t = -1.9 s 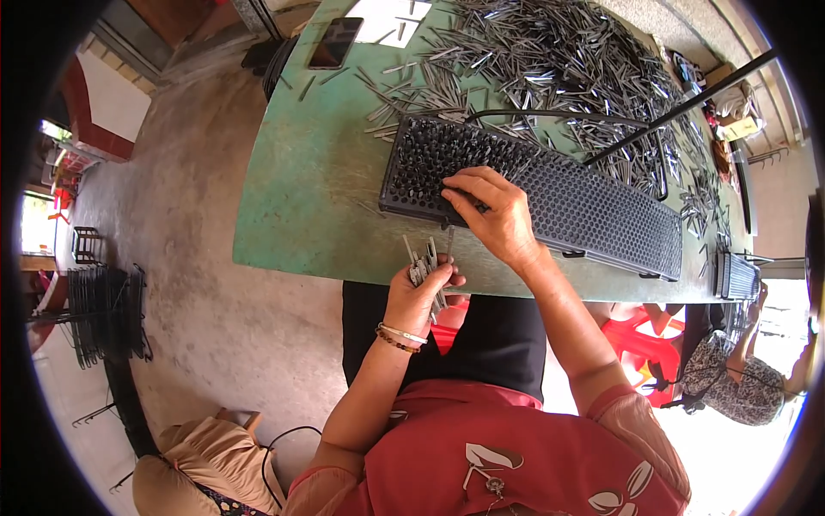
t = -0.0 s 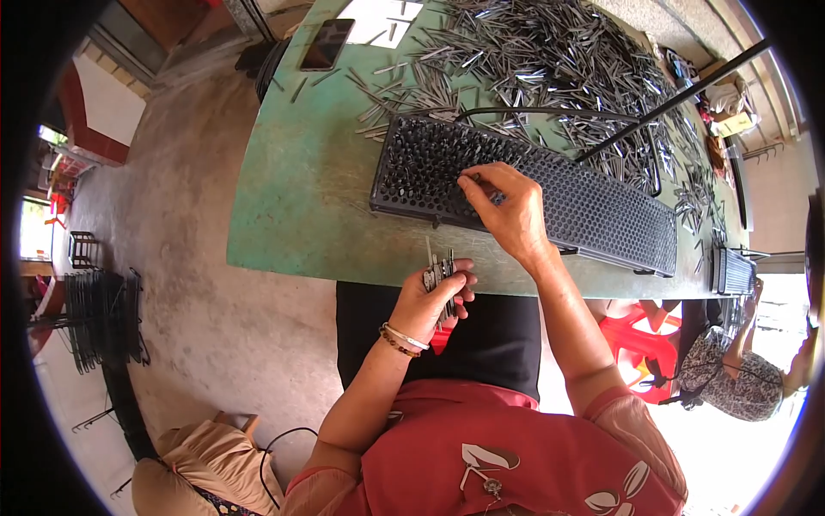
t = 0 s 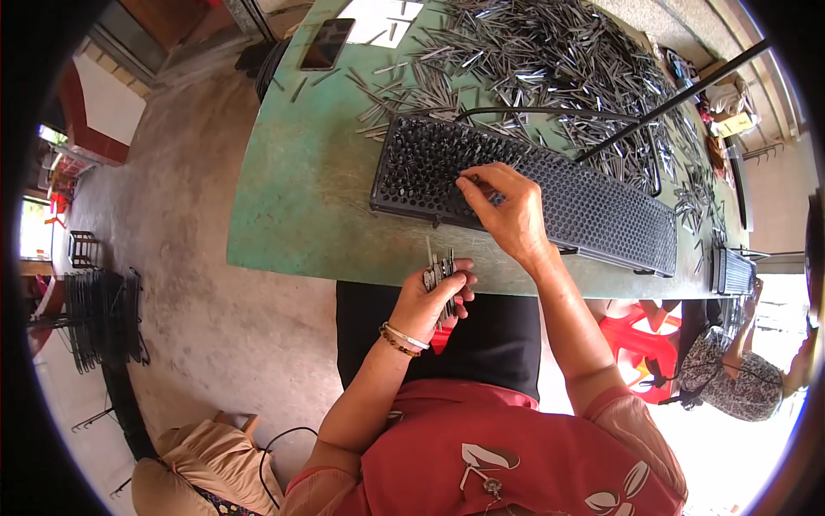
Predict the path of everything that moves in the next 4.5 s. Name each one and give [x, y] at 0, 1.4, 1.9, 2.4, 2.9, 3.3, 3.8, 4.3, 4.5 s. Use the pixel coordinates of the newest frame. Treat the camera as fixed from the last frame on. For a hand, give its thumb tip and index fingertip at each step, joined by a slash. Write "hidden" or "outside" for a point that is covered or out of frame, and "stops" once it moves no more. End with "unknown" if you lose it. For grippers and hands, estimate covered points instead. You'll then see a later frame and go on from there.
small pinch of metal strips: hidden hidden hidden hidden hidden hidden hidden [476, 212] [470, 236]
left hand: [461, 276]/[470, 266] [458, 271]/[471, 262] [454, 274]/[467, 264] [456, 274]/[471, 264] [463, 279]/[477, 271] [465, 282]/[479, 272] [464, 277]/[473, 264] [456, 261]/[467, 253] [453, 257]/[458, 255]
right hand: [467, 183]/[470, 174] [480, 181]/[479, 171] [467, 178]/[469, 159] [468, 178]/[469, 162] [460, 193]/[460, 175] [459, 193]/[457, 180] [464, 209]/[464, 194] [489, 192]/[478, 188] [476, 215]/[464, 213]

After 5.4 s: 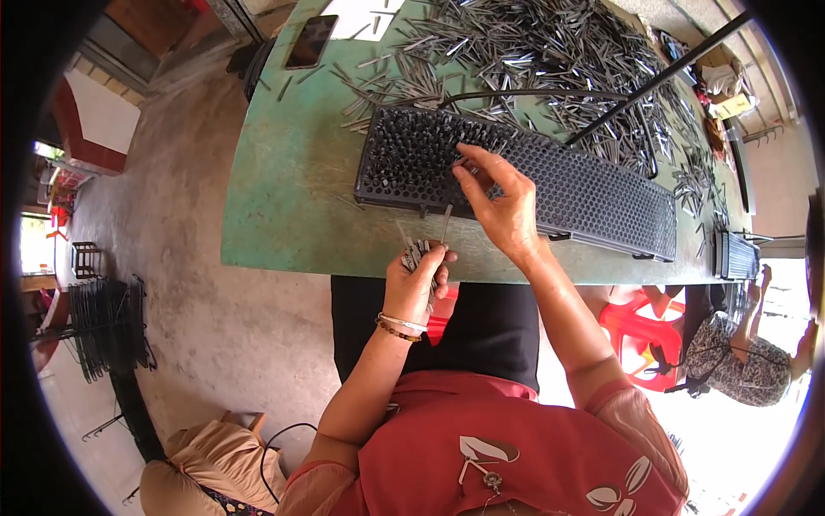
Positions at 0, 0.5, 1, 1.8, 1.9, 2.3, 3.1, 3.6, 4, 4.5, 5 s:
bundle of thin metal strips: [420, 261] [417, 261] [429, 268] [435, 267] [431, 267] [427, 268] [431, 265] [434, 266] stops
small pinch of metal strips: hidden hidden hidden [427, 239] [430, 200] hidden hidden hidden hidden hidden hidden
small pinch of metal strips: hidden hidden hidden hidden hidden hidden [445, 244] [478, 169] [477, 165] hidden hidden
left hand: [439, 249]/[442, 248] [436, 248]/[440, 247] [443, 258]/[457, 252] [450, 264]/[462, 254] [448, 263]/[461, 252] [440, 264]/[451, 246] [448, 255]/[455, 250] [451, 252]/[458, 248] [453, 256]/[460, 252] stops
right hand: [463, 174]/[465, 146] [456, 190]/[453, 170] [446, 172]/[444, 154] [428, 222]/[428, 216] [438, 193]/[437, 189] [437, 169]/[439, 158] [448, 238]/[449, 232] [485, 159]/[485, 149] [482, 160]/[484, 147] [478, 165]/[480, 151] [475, 169]/[477, 155]

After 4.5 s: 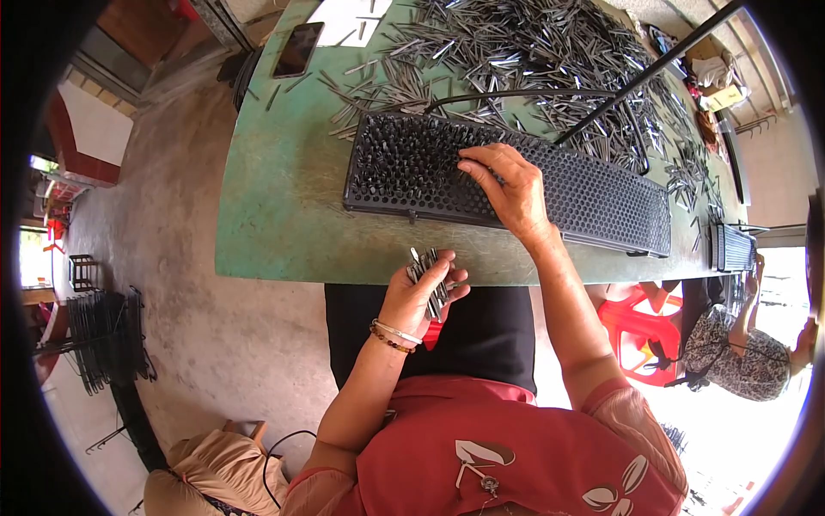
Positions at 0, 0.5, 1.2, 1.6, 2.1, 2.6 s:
small pinch of metal strips: hidden hidden [441, 254] [466, 179] hidden hidden
right hand: [465, 168]/[467, 154] [463, 173]/[464, 158] [449, 245]/[450, 237] [476, 173]/[475, 167] [453, 185]/[455, 170] [453, 242]/[451, 238]

